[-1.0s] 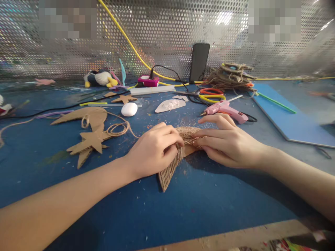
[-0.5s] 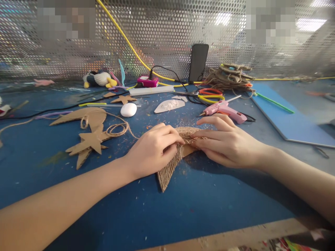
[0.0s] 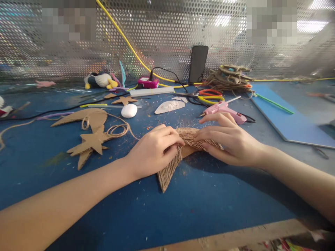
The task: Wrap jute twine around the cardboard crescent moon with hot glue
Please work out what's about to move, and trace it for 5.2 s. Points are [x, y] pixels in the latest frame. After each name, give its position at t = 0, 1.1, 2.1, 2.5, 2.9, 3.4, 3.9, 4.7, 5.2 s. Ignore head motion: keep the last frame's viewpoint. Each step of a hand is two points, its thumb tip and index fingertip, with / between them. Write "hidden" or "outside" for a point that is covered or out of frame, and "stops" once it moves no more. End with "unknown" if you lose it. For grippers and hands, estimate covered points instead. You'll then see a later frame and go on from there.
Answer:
right hand: [205, 144]/[197, 143] [203, 142]/[203, 141] [206, 140]/[203, 141] [204, 139]/[203, 138] [216, 122]/[216, 127] [211, 122]/[213, 123] [214, 115]/[215, 115] [197, 109]/[198, 111] [185, 98]/[176, 94]

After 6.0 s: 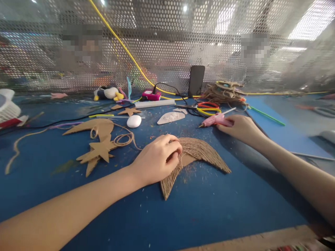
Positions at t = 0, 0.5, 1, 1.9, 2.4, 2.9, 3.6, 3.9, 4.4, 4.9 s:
pink hot glue gun: [218, 121] [215, 114] [208, 128] [206, 129] [208, 128] [209, 128] [210, 129] [210, 131] [216, 116] [218, 124]
left hand: [174, 152]/[179, 156] [176, 152]/[183, 151] [176, 155]/[179, 149] [173, 156]/[179, 152] [170, 157]/[179, 152] [172, 155]/[179, 152] [172, 155]/[180, 151] [172, 154]/[180, 150] [172, 153]/[181, 152] [179, 159]/[185, 153]
right hand: [218, 126]/[230, 128] [215, 126]/[220, 117] [213, 135]/[218, 133] [213, 133]/[216, 136] [215, 131]/[215, 133] [216, 130]/[216, 132] [217, 129]/[218, 133] [216, 132]/[215, 132] [217, 127]/[220, 120] [201, 162]/[192, 136]

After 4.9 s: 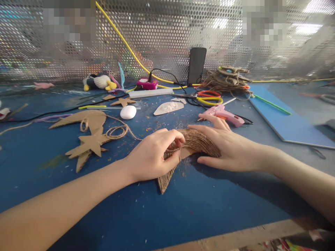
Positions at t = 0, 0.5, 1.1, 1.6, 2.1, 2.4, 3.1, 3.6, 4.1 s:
left hand: [176, 152]/[183, 146] [175, 146]/[179, 142] [176, 148]/[184, 146] [175, 149]/[185, 148] [175, 150]/[184, 149] [176, 152]/[185, 149] [178, 149]/[182, 153] stops
right hand: [200, 155]/[190, 127] [196, 153]/[193, 130] [201, 148]/[194, 149] [200, 149]/[195, 150] [201, 147]/[193, 149] [201, 149]/[189, 148] [199, 149]/[192, 149] [199, 150]/[192, 149] [200, 148]/[198, 148]

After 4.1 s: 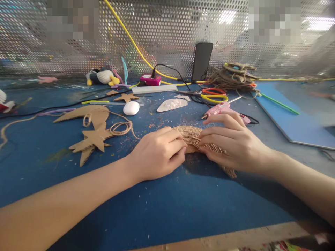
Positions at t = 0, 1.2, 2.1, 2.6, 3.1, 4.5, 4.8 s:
left hand: [184, 147]/[184, 150] [177, 142]/[185, 140] [178, 145]/[185, 142] [176, 145]/[183, 143] [175, 144]/[184, 143] [177, 143]/[185, 142] [176, 142]/[183, 145]
right hand: [205, 146]/[202, 146] [200, 157]/[200, 127] [206, 152]/[201, 154] [223, 129]/[222, 133] [220, 116]/[226, 121] [227, 111]/[231, 117] [220, 117]/[237, 121]

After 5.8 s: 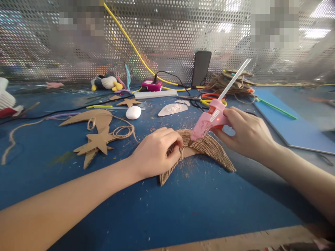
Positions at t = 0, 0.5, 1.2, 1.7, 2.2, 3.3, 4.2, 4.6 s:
twine-covered cardboard crescent moon: [189, 142] [188, 142] [188, 141] [188, 141] [189, 141] [195, 141] [197, 144] [196, 144]
pink hot glue gun: [211, 119] [207, 122] [208, 121] [211, 122] [213, 125] [223, 115] [228, 115] [228, 115]
left hand: [175, 146]/[181, 149] [176, 146]/[181, 148] [176, 146]/[181, 148] [175, 147]/[180, 149] [183, 158]/[181, 150] [182, 158]/[187, 145] [179, 152]/[187, 144] [181, 150]/[189, 147]
right hand: [214, 129]/[221, 125] [213, 130]/[216, 125] [215, 127]/[215, 123] [220, 123]/[221, 124] [218, 125]/[218, 118] [225, 121]/[225, 103] [217, 144]/[202, 146] [214, 146]/[200, 149]

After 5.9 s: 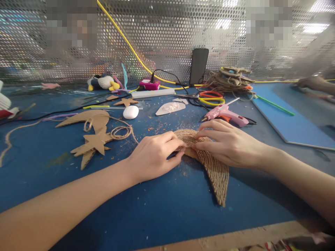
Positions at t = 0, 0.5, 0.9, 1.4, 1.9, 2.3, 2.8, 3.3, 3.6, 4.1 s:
left hand: [180, 151]/[184, 148] [181, 152]/[185, 150] [182, 153]/[184, 151] [183, 154]/[182, 151] stops
right hand: [207, 148]/[195, 148] [207, 148]/[194, 149] [207, 147]/[195, 149] [206, 147]/[194, 147] [204, 146]/[193, 146] [206, 146]/[198, 147] [205, 144]/[200, 142] [216, 138]/[215, 144] [216, 138]/[217, 141] [211, 129]/[209, 128]

